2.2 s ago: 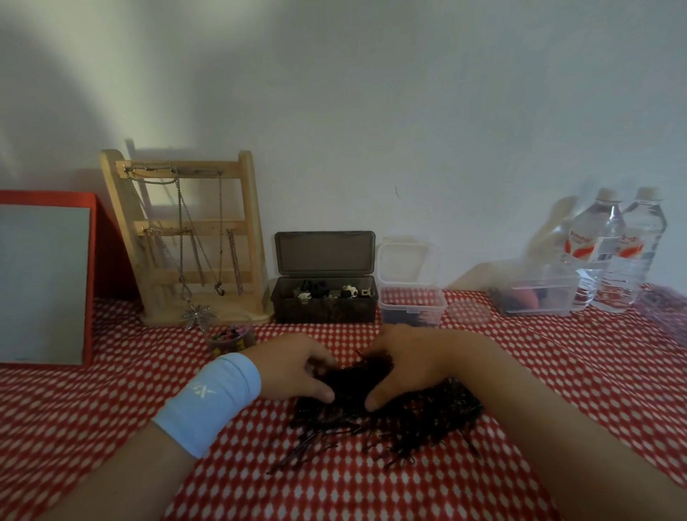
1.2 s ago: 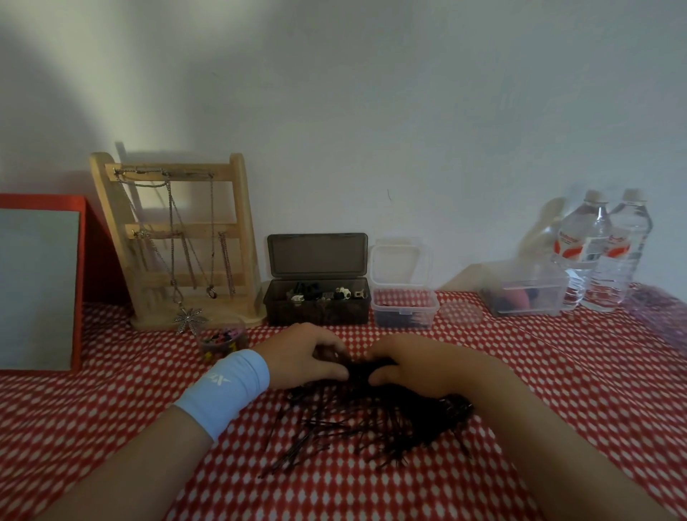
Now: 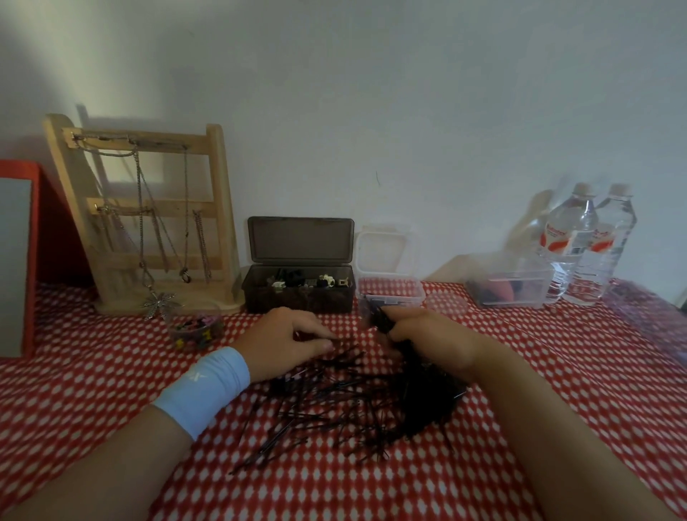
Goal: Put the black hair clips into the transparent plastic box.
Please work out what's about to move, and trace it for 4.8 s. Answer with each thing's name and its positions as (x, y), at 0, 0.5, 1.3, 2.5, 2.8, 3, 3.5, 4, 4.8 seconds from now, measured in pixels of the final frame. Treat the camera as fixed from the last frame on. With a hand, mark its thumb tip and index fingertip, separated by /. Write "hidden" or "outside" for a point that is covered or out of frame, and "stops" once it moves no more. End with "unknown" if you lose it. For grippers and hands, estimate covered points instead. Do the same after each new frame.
bunch of black hair clips: (389, 328) (383, 308) (370, 316) (416, 279) (396, 286) (394, 288) (395, 288) (406, 300) (383, 292)
left hand: (332, 339)/(340, 337) (316, 296)/(333, 291) (354, 295)/(370, 264) (380, 301)/(403, 308) (353, 284)/(388, 310) (354, 287)/(392, 309) (350, 280)/(395, 301) (405, 261)/(423, 260) (366, 275)/(374, 266)
right hand: (386, 334)/(364, 333) (371, 295)/(359, 297) (354, 311)/(348, 318) (404, 264)/(400, 266) (385, 280)/(374, 279) (383, 279)/(374, 273) (381, 280)/(371, 285) (386, 288)/(375, 289) (385, 284)/(376, 267)

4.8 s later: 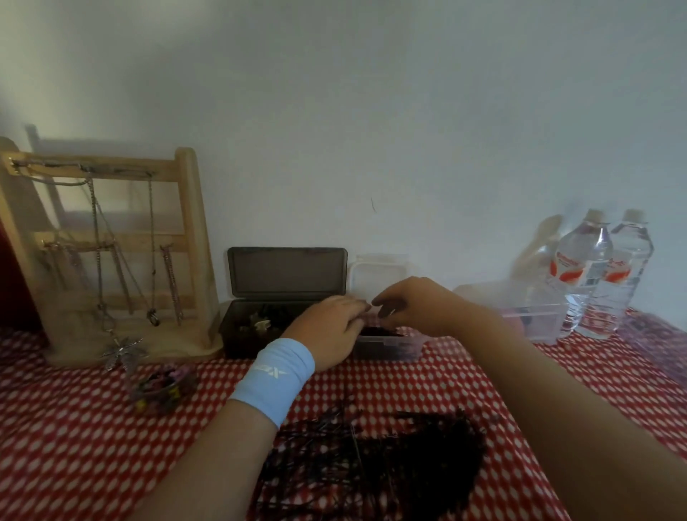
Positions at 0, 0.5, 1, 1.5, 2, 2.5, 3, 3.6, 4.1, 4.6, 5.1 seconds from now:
pile of black hair clips: (378, 462) (378, 462) (391, 471) (413, 463) (375, 453) (380, 464) (376, 467) (349, 458) (336, 442) (322, 482) (322, 482)
bunch of black hair clips: hidden hidden hidden hidden hidden hidden hidden hidden (387, 410) (398, 379) (377, 393)
left hand: (361, 314)/(370, 302) (380, 328)/(386, 311) (446, 445)/(435, 413) (463, 497)/(435, 404) (400, 451)/(405, 383) (422, 470)/(421, 397) (408, 482)/(412, 380) (375, 457)/(374, 401) (360, 437)/(355, 397) (337, 386)/(340, 360) (335, 382)/(346, 369)
right hand: (383, 322)/(372, 302) (404, 306)/(387, 311) (462, 456)/(405, 413) (483, 464)/(417, 405) (421, 431)/(403, 406) (462, 478)/(452, 465) (418, 409)/(398, 387) (399, 448)/(370, 403) (391, 415)/(368, 396) (393, 386)/(366, 366) (371, 405)/(362, 416)

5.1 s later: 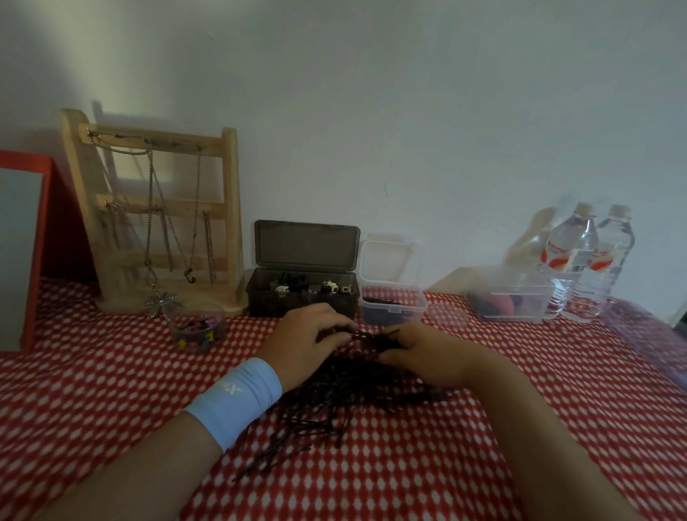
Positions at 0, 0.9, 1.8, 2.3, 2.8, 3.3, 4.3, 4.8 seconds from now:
bunch of black hair clips: (383, 344) (383, 336) (372, 333) (369, 337) (383, 339) (413, 301) (407, 302) (408, 280)
left hand: (348, 333)/(357, 324) (353, 318)/(346, 315) (351, 294)/(374, 286) (360, 304)/(376, 301) (369, 312)/(390, 302) (401, 352)/(401, 363) (372, 299)/(389, 312) (393, 246)/(406, 230)
right hand: (377, 352)/(370, 360) (373, 335)/(361, 346) (358, 329)/(346, 337) (353, 331)/(347, 341) (362, 325)/(361, 336) (409, 277)/(409, 280) (397, 290)/(383, 296) (395, 273)/(386, 280)

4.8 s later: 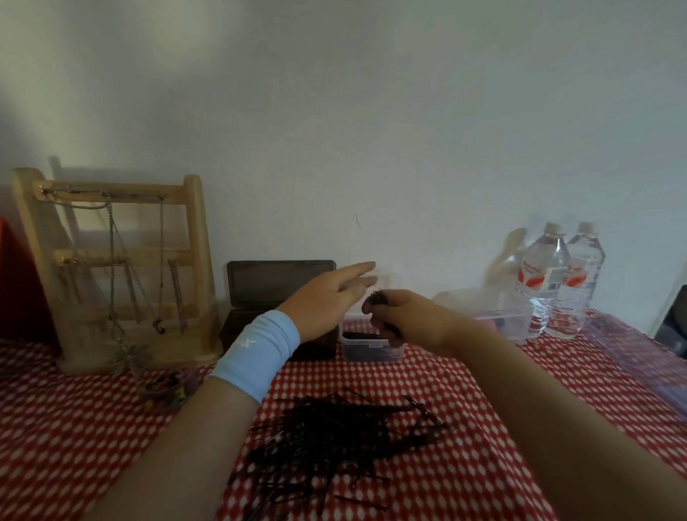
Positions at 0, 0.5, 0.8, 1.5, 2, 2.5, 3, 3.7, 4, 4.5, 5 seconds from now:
pile of black hair clips: (324, 436) (324, 436) (324, 436) (345, 442) (346, 448) (327, 438) (311, 437) (311, 458) (312, 471) stops
bunch of black hair clips: (384, 315) (366, 332) (377, 336) hidden hidden hidden hidden hidden hidden hidden hidden
bunch of black hair clips: hidden hidden hidden hidden hidden hidden (350, 407) (380, 376) (369, 373) (365, 391) (372, 373)
left hand: (366, 283)/(378, 264) (358, 332)/(369, 314) (373, 337)/(372, 334) (380, 494)/(377, 400) (383, 450)/(381, 408) (339, 457)/(330, 418) (342, 440)/(329, 401) (337, 417)/(330, 387) (349, 399)/(346, 393) (330, 391)/(330, 401) (346, 372)/(344, 362)
right hand: (371, 308)/(362, 317) (371, 330)/(365, 327) (389, 342)/(382, 341) (386, 427)/(368, 412) (405, 424)/(393, 418) (354, 455)/(323, 405) (349, 415)/(336, 404) (376, 379)/(367, 382) (359, 368)/(347, 375) (364, 399)/(350, 401) (360, 370)/(346, 372)

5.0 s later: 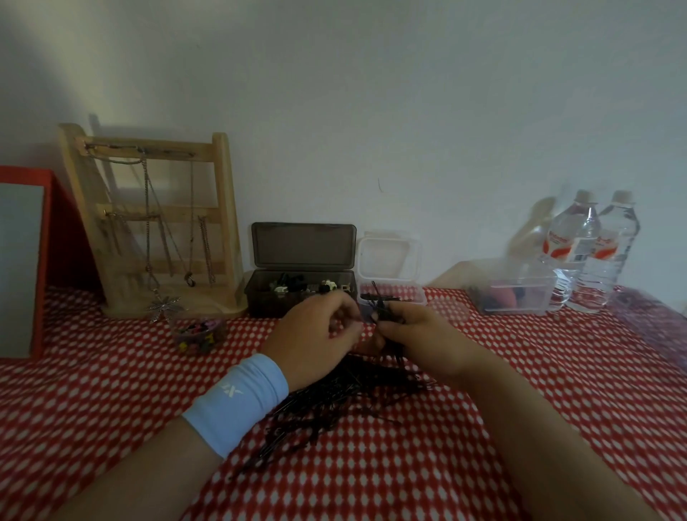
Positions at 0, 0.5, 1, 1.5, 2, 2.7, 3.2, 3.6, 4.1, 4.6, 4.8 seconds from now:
bunch of black hair clips: (388, 328) (375, 337) (375, 343) (371, 345) (374, 346) (406, 302) (402, 300) (393, 332) (395, 327) (406, 313) (410, 275)
left hand: (363, 325)/(362, 316) (361, 314)/(363, 288) (361, 317)/(363, 310) (357, 312)/(371, 309) (357, 305)/(365, 300) (390, 355)/(388, 365) (378, 355)/(375, 345) (365, 306)/(375, 307) (352, 284)/(371, 273) (373, 264)/(397, 258) (360, 237)/(377, 235)
right hand: (377, 325)/(363, 326) (358, 339)/(351, 344) (367, 347)/(352, 343) (359, 346)/(350, 342) (360, 328)/(349, 333) (405, 301)/(405, 283) (391, 297)/(394, 286) (374, 292)/(377, 318) (380, 299)/(369, 306) (398, 303)/(386, 296) (404, 275)/(390, 267)

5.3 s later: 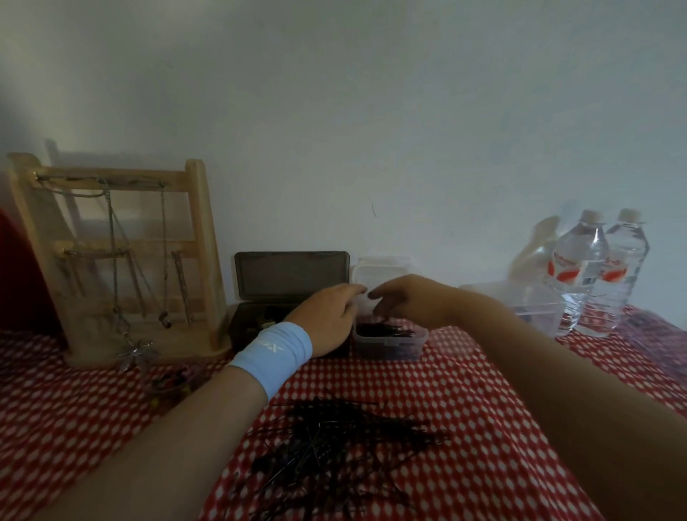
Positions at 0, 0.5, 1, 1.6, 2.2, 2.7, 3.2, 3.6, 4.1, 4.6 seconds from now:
pile of black hair clips: (326, 447) (326, 447) (347, 443) (346, 442) (324, 440) (317, 437) (314, 452) (313, 453) (314, 462) (314, 462)
bunch of black hair clips: hidden hidden hidden hidden hidden (350, 417) (384, 386) (392, 381) (377, 399) (377, 386)
left hand: (356, 301)/(365, 284) (377, 329)/(385, 314) (373, 500)/(371, 395) (378, 444)/(373, 413) (343, 458)/(348, 404) (345, 443)/(337, 411) (327, 416)/(329, 398) (327, 423)/(326, 404) (342, 379)/(343, 376) (344, 376)/(351, 349)
right hand: (393, 309)/(371, 296) (414, 312)/(387, 315) (419, 441)/(387, 410) (403, 434)/(387, 418) (359, 436)/(336, 403) (351, 419)/(323, 390) (383, 389)/(376, 393) (372, 390)/(367, 397) (352, 392)/(347, 413) (358, 382)/(350, 394)

